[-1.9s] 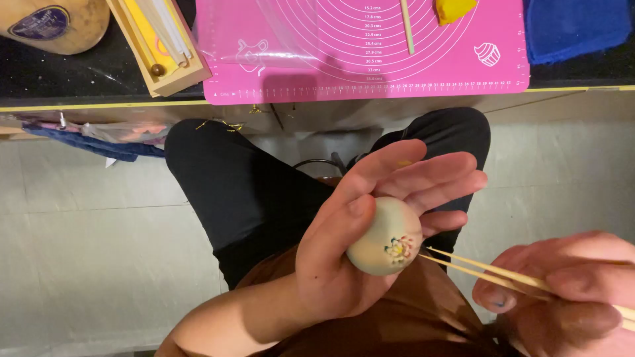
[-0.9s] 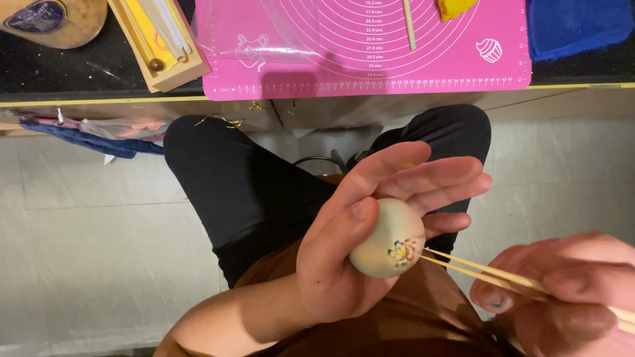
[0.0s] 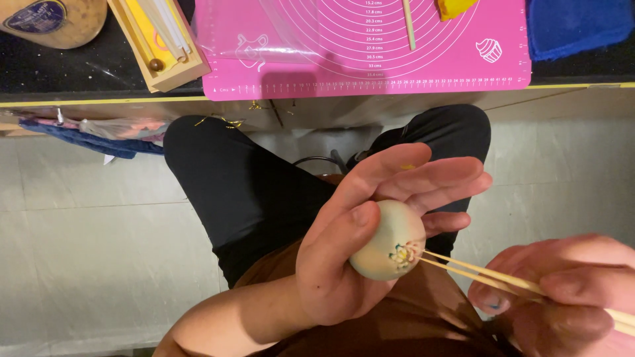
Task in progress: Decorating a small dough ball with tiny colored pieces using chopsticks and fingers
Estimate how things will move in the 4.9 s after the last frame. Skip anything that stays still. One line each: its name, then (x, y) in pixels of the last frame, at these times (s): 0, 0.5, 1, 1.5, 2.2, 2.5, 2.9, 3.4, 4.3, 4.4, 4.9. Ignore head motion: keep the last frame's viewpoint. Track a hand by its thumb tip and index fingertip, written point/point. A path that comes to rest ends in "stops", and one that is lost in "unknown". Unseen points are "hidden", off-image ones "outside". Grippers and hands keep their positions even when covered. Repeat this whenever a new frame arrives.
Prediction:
pastel dough ball with flower pattern: (387, 240) (385, 241) (384, 242) (382, 243) (373, 235) (372, 237) (373, 238) (374, 239) stops
pair of wooden chopsticks: (542, 293) (539, 293) (537, 292) (535, 290) (538, 273) (533, 268) (531, 266) stops
left hand: (373, 210)/(424, 156) (372, 211)/(422, 156) (371, 213)/(421, 158) (368, 212)/(418, 159) (348, 210)/(390, 158) (345, 218)/(385, 164) (348, 220)/(386, 166) (347, 222)/(386, 169) (344, 223)/(382, 171) stops
right hand: (595, 307)/(555, 288) (515, 264)/(543, 290) (552, 273)/(551, 286) (531, 263)/(538, 295) (554, 265)/(528, 262) (553, 267)/(522, 256) (547, 263)/(521, 255) (541, 262)/(512, 254) (535, 244)/(511, 252) (540, 252)/(511, 250) (535, 255)/(507, 252)

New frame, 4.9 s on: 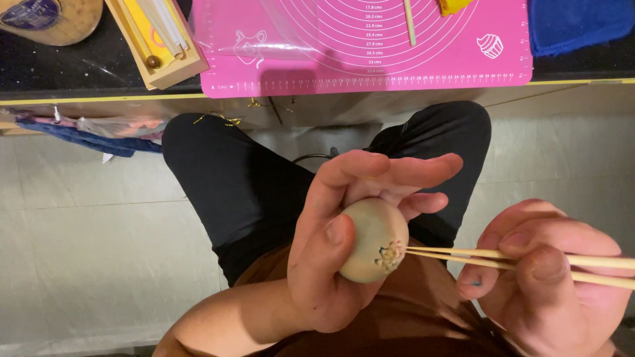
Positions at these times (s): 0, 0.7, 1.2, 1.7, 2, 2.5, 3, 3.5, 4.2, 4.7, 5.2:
pastel dough ball with flower pattern: (372, 241) (374, 241) (375, 241) (375, 242) (373, 241) (372, 237) (353, 175) (359, 177) (351, 184) (363, 181) (375, 171)
pair of wooden chopsticks: (530, 263) (530, 263) (531, 264) (533, 266) (533, 267) (538, 266) outside (634, 90) (592, 78) (526, 181) (480, 152)
left hand: (343, 222)/(383, 171) (344, 226)/(385, 173) (346, 225)/(385, 172) (350, 226)/(386, 171) (346, 225)/(386, 171) (344, 218)/(388, 165) (337, 135)/(361, 91) (339, 128)/(370, 86) (335, 147)/(371, 99) (337, 135)/(365, 64) (345, 157)/(359, 69)
right hand: (539, 254)/(510, 251) (539, 254)/(510, 251) (539, 254)/(512, 254) (543, 256)/(516, 254) (542, 254)/(514, 258) (498, 243)/(527, 289) (634, 53)/(621, 60) outside/(629, 72) (587, 45)/(590, 41) (558, 165)/(530, 163) (511, 132)/(475, 123)

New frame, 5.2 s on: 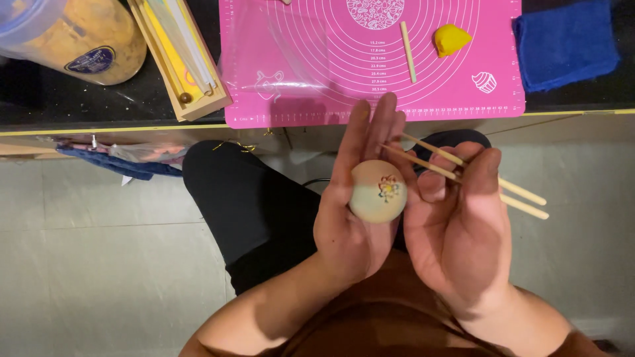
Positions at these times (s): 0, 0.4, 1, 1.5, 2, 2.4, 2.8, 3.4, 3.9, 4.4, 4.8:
pastel dough ball with flower pattern: (377, 191) (374, 212) (386, 224) (394, 236) (396, 236) (396, 237) (395, 237) (395, 238) (380, 228) (383, 231) (385, 231)
pair of wooden chopsticks: (468, 176) (518, 217) (547, 279) (541, 283) (540, 281) (537, 280) (535, 279) (534, 279) (550, 274) (531, 262) (527, 261)
left hand: (351, 179)/(363, 105) (354, 188)/(405, 137) (375, 195)/(431, 169) (384, 202)/(442, 179) (385, 204)/(447, 182) (385, 203)/(445, 182) (384, 204)/(444, 184) (383, 205)/(444, 184) (364, 201)/(417, 172) (359, 218)/(409, 177) (361, 220)/(413, 178)
right hand: (494, 159)/(462, 150) (560, 219)/(528, 206) (582, 267)/(563, 280) (595, 308)/(559, 280) (585, 300)/(552, 279) (586, 301)/(549, 279) (583, 300)/(550, 278) (575, 296)/(544, 279) (594, 273)/(565, 274) (557, 258)/(530, 249) (547, 250)/(520, 250)

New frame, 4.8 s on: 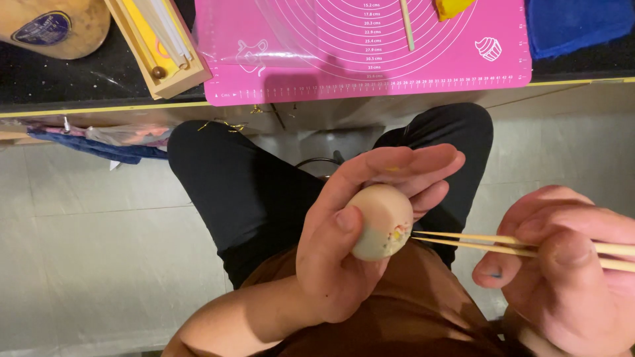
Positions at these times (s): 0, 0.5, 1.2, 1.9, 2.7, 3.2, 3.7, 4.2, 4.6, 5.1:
pastel dough ball with flower pattern: (379, 222) (380, 221) (380, 223) (378, 225) (378, 226) (379, 227) (380, 227) (378, 225) (378, 224) (371, 185)
pair of wooden chopsticks: (536, 248) (533, 248) (533, 246) (532, 245) (532, 247) (533, 248) (534, 249) (534, 249) (536, 248) outside
left hand: (352, 211)/(412, 159) (356, 212)/(414, 161) (357, 218)/(410, 163) (351, 216)/(409, 165) (351, 215)/(413, 166) (353, 219)/(414, 169) (355, 216)/(411, 167) (353, 214)/(412, 166) (353, 214)/(408, 165) (349, 142)/(391, 127)
right hand: (560, 237)/(527, 236) (549, 240)/(527, 231) (548, 235)/(516, 228) (549, 228)/(518, 226) (548, 231)/(514, 233) (546, 234)/(512, 234) (547, 231)/(516, 235) (549, 230)/(518, 234) (554, 233)/(524, 233) outside

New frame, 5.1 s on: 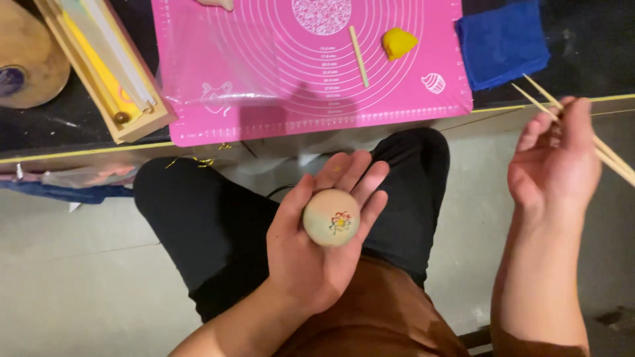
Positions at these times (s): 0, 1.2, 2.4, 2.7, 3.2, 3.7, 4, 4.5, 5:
pastel dough ball with flower pattern: (331, 217) (326, 215) (332, 246) (332, 245) (331, 247) (329, 247) (329, 248) (325, 248) (314, 249)
pair of wooden chopsticks: (585, 136) (568, 123) (482, 277) (478, 276) (475, 277) (474, 275) (474, 276) (478, 276) (480, 265)
left hand: (308, 178)/(345, 162) (303, 181)/(351, 149) (312, 215)/(369, 165) (313, 216)/(367, 166) (311, 221)/(365, 166) (308, 222)/(363, 167) (309, 224)/(361, 167) (303, 224)/(356, 167) (288, 235)/(333, 173)
right hand: (582, 99)/(568, 101) (569, 102)/(552, 117) (501, 283)/(477, 257) (496, 285)/(470, 258) (490, 287)/(472, 257) (487, 286)/(466, 259) (485, 287)/(462, 260) (500, 286)/(478, 258) (496, 263)/(474, 251)

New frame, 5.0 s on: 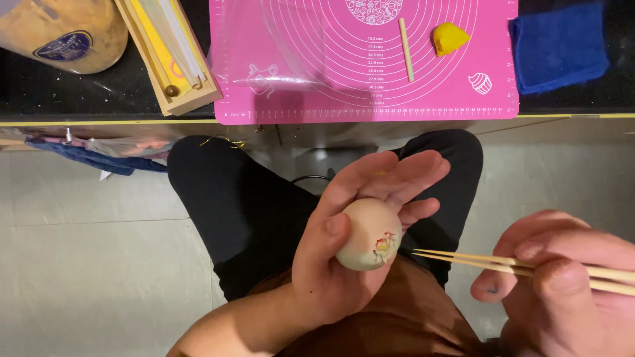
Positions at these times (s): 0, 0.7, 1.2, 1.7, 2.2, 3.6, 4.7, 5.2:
pastel dough ball with flower pattern: (368, 234) (371, 230) (371, 232) (371, 233) (370, 236) (372, 239) (372, 238) (365, 214)
pair of wooden chopsticks: (536, 269) (519, 253) (517, 252) (515, 251) (515, 252) (516, 256) (518, 259) (544, 207)
left hand: (344, 217)/(393, 162) (348, 218)/(392, 162) (351, 222)/(392, 166) (349, 223)/(391, 166) (349, 225)/(391, 171) (347, 231)/(389, 175) (347, 226)/(391, 170) (338, 185)/(397, 147)
right hand: (559, 268)/(527, 255) (531, 241)/(503, 238) (527, 238)/(498, 241) (524, 237)/(490, 250) (525, 241)/(496, 244) (521, 239)/(492, 246) (525, 244)/(500, 246) (557, 189)/(557, 226)

